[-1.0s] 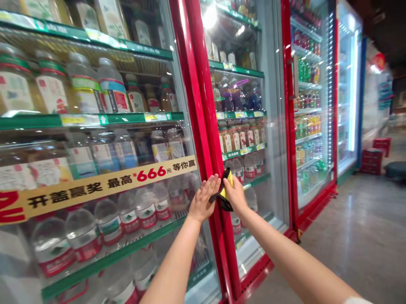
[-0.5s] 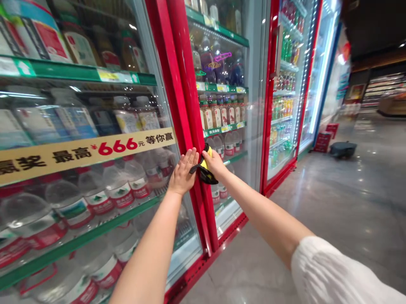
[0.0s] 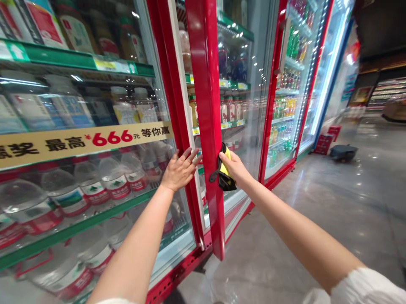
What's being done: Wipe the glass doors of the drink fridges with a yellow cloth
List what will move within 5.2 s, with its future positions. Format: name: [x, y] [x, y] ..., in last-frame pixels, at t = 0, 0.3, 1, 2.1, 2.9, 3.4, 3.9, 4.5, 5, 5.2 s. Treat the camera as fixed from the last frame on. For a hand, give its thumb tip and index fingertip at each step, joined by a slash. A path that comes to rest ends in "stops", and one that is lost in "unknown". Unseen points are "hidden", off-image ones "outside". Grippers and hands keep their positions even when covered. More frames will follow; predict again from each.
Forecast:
yellow cloth with black trim: [224, 171] [262, 178] outside outside [355, 169] [350, 191] [320, 211] [340, 218] [329, 210] [308, 208]
red-framed glass fridge door: [236, 114] [259, 99] [328, 86] [350, 105] [343, 124] [339, 130] [336, 136] [334, 142] [327, 144] [325, 143]
left hand: [192, 168]/[202, 156] [213, 172]/[219, 156] [348, 185]/[354, 158] [327, 164]/[348, 156] [303, 186]/[313, 183] [306, 184]/[317, 179] [298, 188]/[305, 177] stops
right hand: [218, 154]/[215, 152] [254, 157]/[248, 156] outside outside [348, 172]/[347, 167] [339, 194]/[340, 183] [319, 213]/[322, 208] [337, 217]/[349, 222] [322, 209]/[334, 208] [308, 211]/[310, 205]

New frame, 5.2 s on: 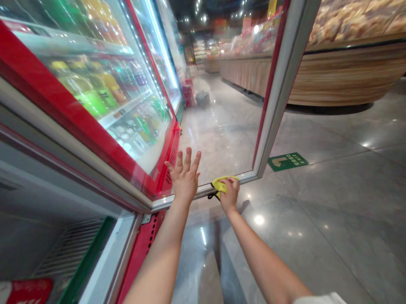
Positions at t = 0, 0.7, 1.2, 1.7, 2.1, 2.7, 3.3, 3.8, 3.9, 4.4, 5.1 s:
yellow cloth with black trim: [221, 186] [210, 182] [215, 174] [240, 169] [242, 170] [241, 164] [224, 168] [221, 175] [228, 169] [189, 171] [202, 178]
red-framed glass fridge door: [187, 76] [170, 76] [164, 72] [171, 72] [176, 70] [176, 70] [174, 71] [175, 70] [173, 70] [169, 65] [172, 78]
left hand: [197, 174]/[198, 152] [183, 177]/[195, 160] [183, 176]/[194, 158] [204, 186]/[215, 170] [203, 187]/[216, 174] [202, 187]/[216, 174] [193, 194]/[203, 178] [184, 197]/[193, 179] [184, 197]/[194, 179] [194, 191]/[197, 186] [205, 189]/[214, 179]
right hand: [224, 190]/[221, 180] [210, 187]/[206, 179] [211, 181]/[212, 170] [238, 170]/[244, 160] [241, 165]/[249, 159] [235, 164]/[243, 154] [224, 173]/[221, 163] [220, 177]/[214, 170] [225, 172]/[223, 162] [194, 165]/[196, 166] [231, 174]/[217, 167]

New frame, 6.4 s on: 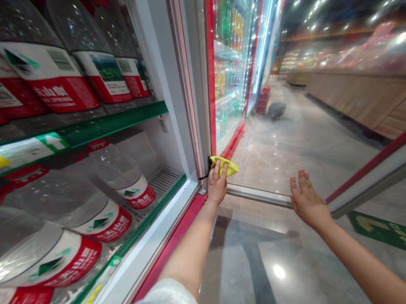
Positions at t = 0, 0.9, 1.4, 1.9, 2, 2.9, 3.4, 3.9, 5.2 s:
yellow cloth with black trim: [222, 166] [247, 178] [221, 161] [228, 170] [239, 177] [264, 173] [281, 172] [290, 182] [334, 168]
red-framed glass fridge door: [284, 84] [289, 79] [286, 81] [292, 80] [292, 77] [295, 76] [297, 57] [303, 60] [320, 55]
left hand: [220, 181]/[224, 168] [241, 186]/[253, 180] [222, 175]/[225, 160] [230, 183]/[238, 168] [232, 186]/[245, 177] [258, 183]/[276, 177] [277, 182]/[295, 177] [287, 188]/[306, 186] [330, 184]/[364, 178]
right hand: [293, 194]/[294, 178] [296, 193]/[291, 175] [293, 194]/[291, 176] [295, 194]/[292, 176] [296, 194]/[292, 175] [329, 206]/[308, 187] [330, 203]/[310, 185] [342, 206]/[320, 190] [396, 205]/[367, 191]

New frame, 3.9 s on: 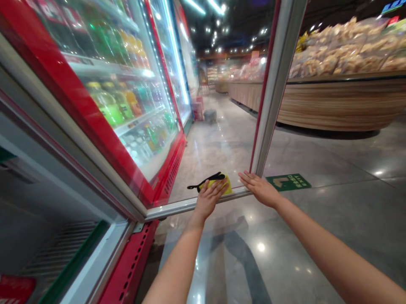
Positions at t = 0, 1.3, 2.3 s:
yellow cloth with black trim: [216, 184] [235, 163] [196, 179]
left hand: [216, 191]/[227, 183] [237, 176]/[250, 164] [191, 189]/[202, 178]
right hand: [254, 186]/[239, 181] [271, 175]/[257, 172] [225, 188]/[212, 178]

